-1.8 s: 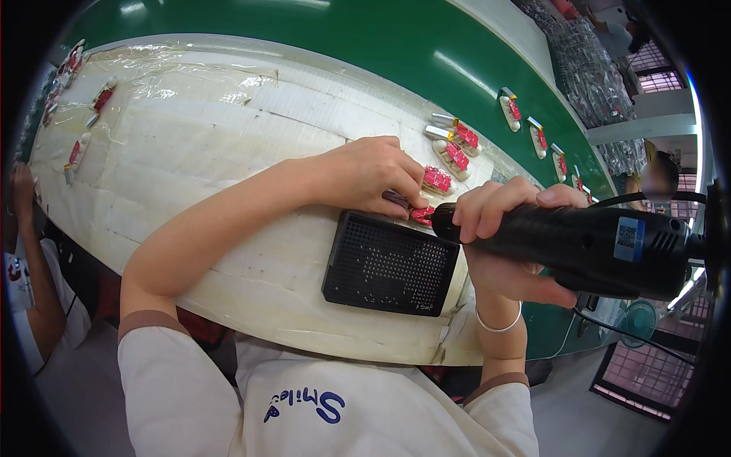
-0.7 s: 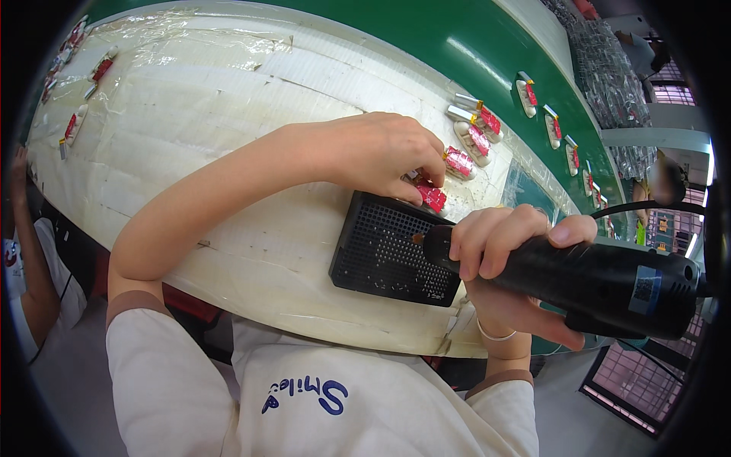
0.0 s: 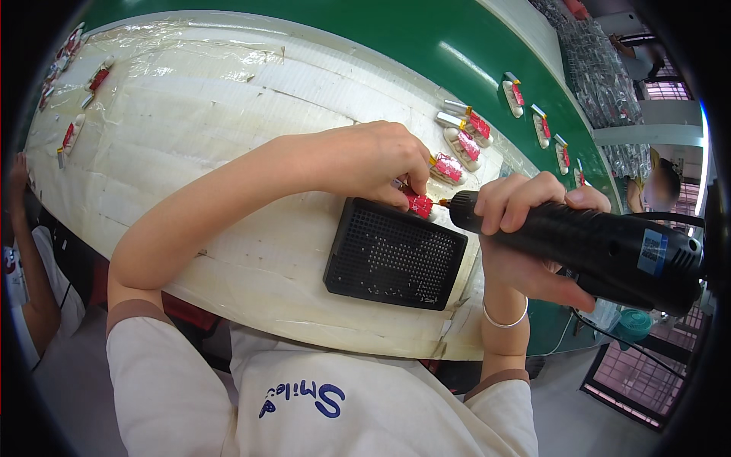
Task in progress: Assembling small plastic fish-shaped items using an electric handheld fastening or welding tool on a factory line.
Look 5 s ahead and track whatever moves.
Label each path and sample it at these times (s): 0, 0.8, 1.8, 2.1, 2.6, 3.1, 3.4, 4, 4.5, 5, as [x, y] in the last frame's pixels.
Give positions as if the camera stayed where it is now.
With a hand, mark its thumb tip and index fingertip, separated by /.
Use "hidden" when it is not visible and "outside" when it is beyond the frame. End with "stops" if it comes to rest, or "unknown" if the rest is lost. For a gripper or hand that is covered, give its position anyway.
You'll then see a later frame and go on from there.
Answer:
black electric screwdriver: [577, 243] [582, 223] [579, 265] [561, 270] [575, 293] [573, 250] [570, 249] [558, 279] [588, 298] [594, 293]
red and white plastic toy part: [418, 205] [421, 202] [374, 168] [318, 126] stops
red and white plastic toy part: [447, 168] [447, 168] [447, 168] [457, 176] [435, 210] [433, 208] [432, 210] [424, 207] [425, 213] [425, 213]
left hand: [401, 206]/[411, 192] [401, 208]/[411, 193] [377, 178]/[393, 157] [432, 184]/[455, 164] [414, 208]/[430, 197] [412, 211]/[423, 201] [410, 212]/[422, 202] [408, 206]/[426, 188] [416, 230]/[428, 218] [424, 246]/[423, 237]
right hand: [576, 345]/[581, 192] [605, 316]/[593, 175] [603, 358]/[600, 213] [584, 364]/[567, 230] [592, 403]/[609, 259] [585, 354]/[579, 200] [590, 353]/[571, 200] [579, 377]/[566, 242] [596, 399]/[611, 267] [598, 399]/[616, 261]

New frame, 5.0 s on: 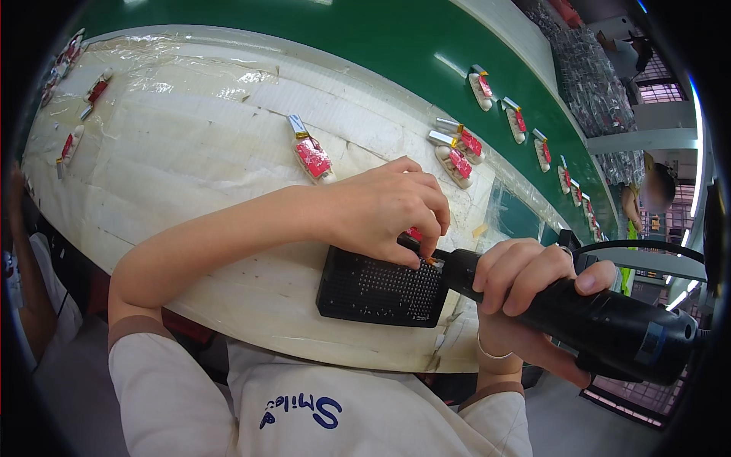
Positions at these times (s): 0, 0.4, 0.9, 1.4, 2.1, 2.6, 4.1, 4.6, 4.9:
black electric screwdriver: [571, 308] [571, 305] [576, 282] [570, 246] [567, 234] [550, 232] [564, 235] [557, 237] [551, 242]
red and white plastic toy part: [416, 233] [416, 233] [418, 230] [420, 227] [399, 192] [375, 153] [375, 153] hidden hidden
red and white plastic toy part: [481, 89] [481, 89] [481, 89] [481, 89] [481, 89] [481, 89] [481, 89] [485, 112] [509, 147]
red and white plastic toy part: [515, 122] [515, 122] [515, 122] [515, 122] [515, 122] [515, 122] [515, 122] [506, 111] [525, 143]
left hand: [413, 260]/[412, 252] [413, 258]/[410, 249] [400, 232]/[398, 220] [402, 231]/[399, 220] [397, 168]/[427, 145] [439, 197]/[461, 180] [299, 56]/[316, 28] [468, 119]/[476, 106] [492, 152]/[498, 138]
right hand: [577, 406]/[591, 280] [576, 405]/[585, 273] [580, 382]/[584, 242] [576, 336]/[555, 206] [558, 287]/[534, 183] [520, 296]/[514, 193] [547, 287]/[531, 195] [532, 287]/[521, 194] [510, 291]/[513, 198]

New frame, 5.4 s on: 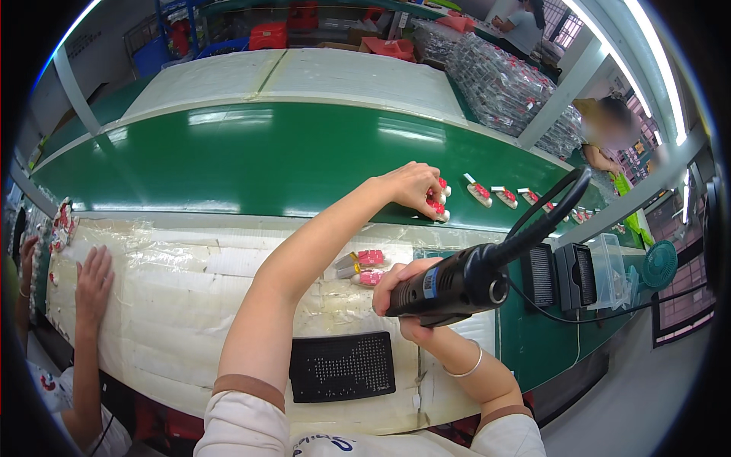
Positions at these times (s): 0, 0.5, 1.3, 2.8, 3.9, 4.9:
black electric screwdriver: [448, 289] [450, 275] [414, 346] [367, 364] [363, 314] [360, 358]
red and white plastic toy part: [436, 208] [301, 267] [327, 310] [329, 316] [327, 316] [316, 319]
red and white plastic toy part: [437, 195] [294, 248] [320, 285] stops
red and white plastic toy part: [441, 185] [295, 231] [316, 259] stops
left hand: [432, 219]/[431, 202] [307, 275]/[306, 254] [321, 316]/[320, 305] [318, 319]/[322, 310] [321, 319]/[312, 313] [307, 327]/[312, 313]
right hand: [411, 352]/[396, 272] [455, 327]/[418, 247] [491, 411]/[395, 307] [422, 436]/[343, 328] [422, 387]/[333, 275] [418, 426]/[339, 330]

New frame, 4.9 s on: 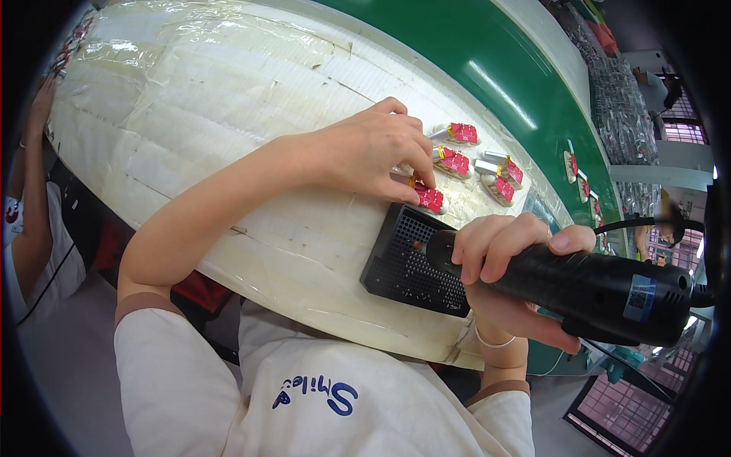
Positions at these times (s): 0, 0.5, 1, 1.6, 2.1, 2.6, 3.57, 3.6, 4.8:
black electric screwdriver: [562, 282] [594, 282] [585, 228] [574, 294] [569, 288] [591, 256] [578, 297] [574, 296] [588, 223]
red and white plastic toy part: [428, 198] [430, 202] [430, 202] [366, 179] stops
red and white plastic toy part: [452, 162] [452, 162] [452, 162] [450, 162] [436, 189] [437, 203] [429, 196] [429, 195] [431, 203]
left hand: [410, 201]/[421, 188] [416, 204]/[423, 191] [413, 204]/[419, 193] [410, 166]/[425, 151] [416, 186]/[430, 171] [415, 209]/[426, 197] [408, 196]/[425, 183] [406, 195]/[425, 182] [412, 203]/[420, 194]
right hand: [576, 375]/[565, 241] [592, 383]/[624, 241] [595, 317]/[585, 176] [581, 392]/[600, 262] [567, 379]/[561, 248] [582, 357]/[593, 204] [586, 386]/[598, 246] [584, 385]/[588, 247] [589, 317]/[577, 176]

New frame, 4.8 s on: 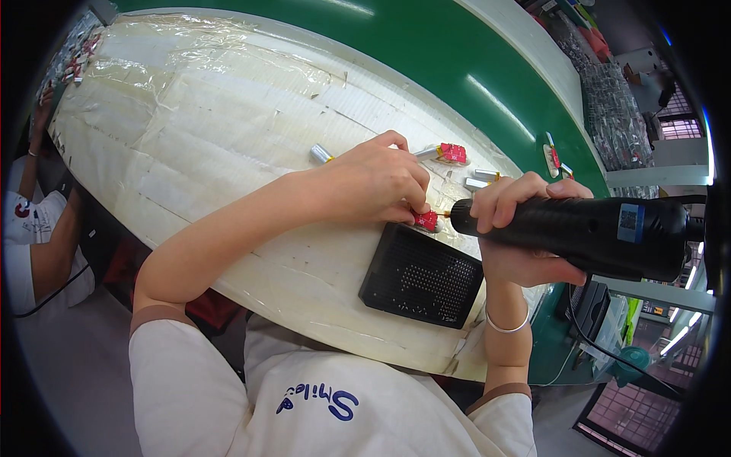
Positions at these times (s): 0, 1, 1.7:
black electric screwdriver: [571, 230] [549, 299] [573, 268]
red and white plastic toy part: [426, 221] [335, 136] [335, 136]
red and white plastic toy part: [451, 154] [454, 176] [443, 217]
left hand: [408, 221]/[415, 213] [431, 187]/[442, 177] [420, 224]/[430, 212]
right hand: [578, 320]/[558, 187] [558, 381]/[546, 261] [576, 369]/[586, 227]

